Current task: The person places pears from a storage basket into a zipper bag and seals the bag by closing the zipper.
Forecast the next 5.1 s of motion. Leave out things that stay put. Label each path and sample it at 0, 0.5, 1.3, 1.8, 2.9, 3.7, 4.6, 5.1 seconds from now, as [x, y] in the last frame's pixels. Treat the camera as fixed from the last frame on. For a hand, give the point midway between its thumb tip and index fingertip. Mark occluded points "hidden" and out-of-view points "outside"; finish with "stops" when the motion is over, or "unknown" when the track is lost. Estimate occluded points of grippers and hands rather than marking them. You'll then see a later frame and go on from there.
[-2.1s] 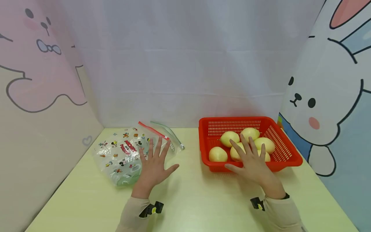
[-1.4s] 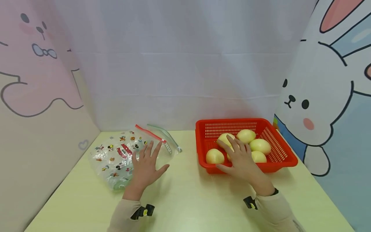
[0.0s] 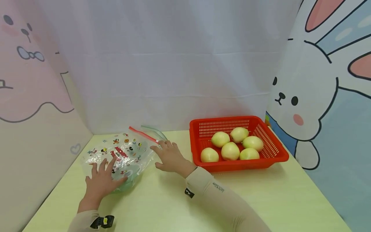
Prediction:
clear cartoon-print bag with red zipper: [118, 155] [119, 156] [122, 147] [135, 137] [160, 155] [160, 161] [148, 164] [149, 166]
left hand: [120, 167] [121, 176] [110, 158] [104, 150] [158, 151] [165, 144] [149, 141] [153, 148]
right hand: [153, 154] [145, 157] [148, 139] [167, 115] [181, 131] [183, 145] [178, 173] [181, 171]

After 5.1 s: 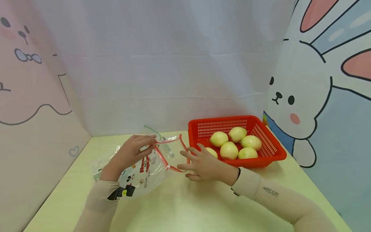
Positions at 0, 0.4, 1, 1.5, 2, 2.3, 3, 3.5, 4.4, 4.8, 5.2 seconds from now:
clear cartoon-print bag with red zipper: [151, 166] [150, 167] [151, 169] [150, 170] [150, 170] [150, 171] [153, 165] [152, 157] [154, 164] stops
pale yellow pear: [211, 153] [211, 153] [211, 153] [209, 157] [209, 153] [202, 144] [181, 155] [178, 160] [150, 172] stops
right hand: [182, 171] [195, 152] [208, 155] [208, 156] [209, 153] [201, 145] [180, 157] [176, 162] [177, 162] [180, 164] [189, 164]

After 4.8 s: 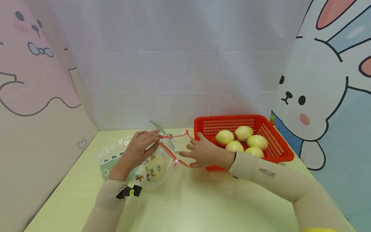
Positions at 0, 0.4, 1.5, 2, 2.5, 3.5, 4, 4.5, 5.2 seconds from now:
pale yellow pear: [225, 137] [225, 137] [225, 137] [225, 137] [223, 138] [222, 135] [217, 130] [203, 137] [184, 151]
right hand: [185, 161] [194, 161] [217, 133] [220, 135] [220, 136] [218, 136] [214, 132] [200, 140] [181, 156]

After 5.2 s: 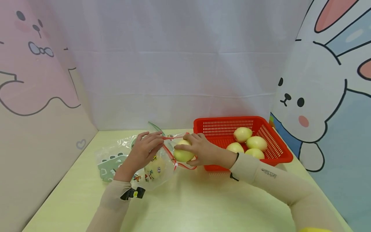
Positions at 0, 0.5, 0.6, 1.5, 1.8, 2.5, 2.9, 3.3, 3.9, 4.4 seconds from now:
pale yellow pear: [184, 151] [182, 156] [183, 156] [166, 168] stops
pale yellow pear: [235, 150] [235, 150] [235, 150] [235, 150] [235, 150] [235, 150] [235, 150] [235, 150] [234, 151] [228, 137]
right hand: [180, 156] [179, 160] [179, 161] [181, 165] [182, 166] [199, 160] [222, 148] [230, 149] [230, 152] [225, 140]

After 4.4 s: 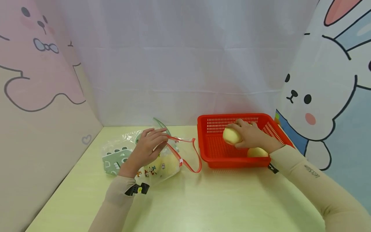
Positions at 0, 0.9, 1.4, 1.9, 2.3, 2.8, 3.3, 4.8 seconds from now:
clear cartoon-print bag with red zipper: [162, 161] [162, 161] [163, 161] [163, 160] [164, 160] [164, 160] [163, 160] [157, 152]
pale yellow pear: [232, 135] [200, 155] [193, 152] [188, 154] [185, 157] [185, 160] [183, 161] [176, 152]
left hand: [167, 143] [167, 143] [170, 144] [170, 142] [171, 142] [170, 141] [167, 140] [154, 127]
right hand: [230, 137] [196, 159] [189, 156] [183, 160] [182, 163] [184, 162] [188, 162] [187, 151]

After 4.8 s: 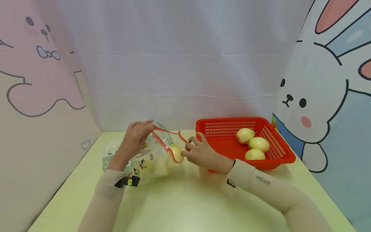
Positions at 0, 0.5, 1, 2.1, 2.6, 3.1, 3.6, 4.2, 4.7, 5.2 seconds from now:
clear cartoon-print bag with red zipper: [155, 155] [155, 150] [156, 147] [172, 149] [178, 151] stops
pale yellow pear: [145, 169] [145, 169] [146, 168] [170, 171] [175, 174] stops
pale yellow pear: [174, 155] [172, 150] [172, 143] [181, 152] [187, 155] [188, 157] stops
left hand: [153, 131] [143, 122] [137, 114] [148, 112] [161, 118] [161, 125] [160, 129] [160, 144] stops
right hand: [185, 154] [183, 144] [183, 133] [196, 112] [196, 120] [193, 124] [193, 124] [193, 124] [195, 124] [193, 111]

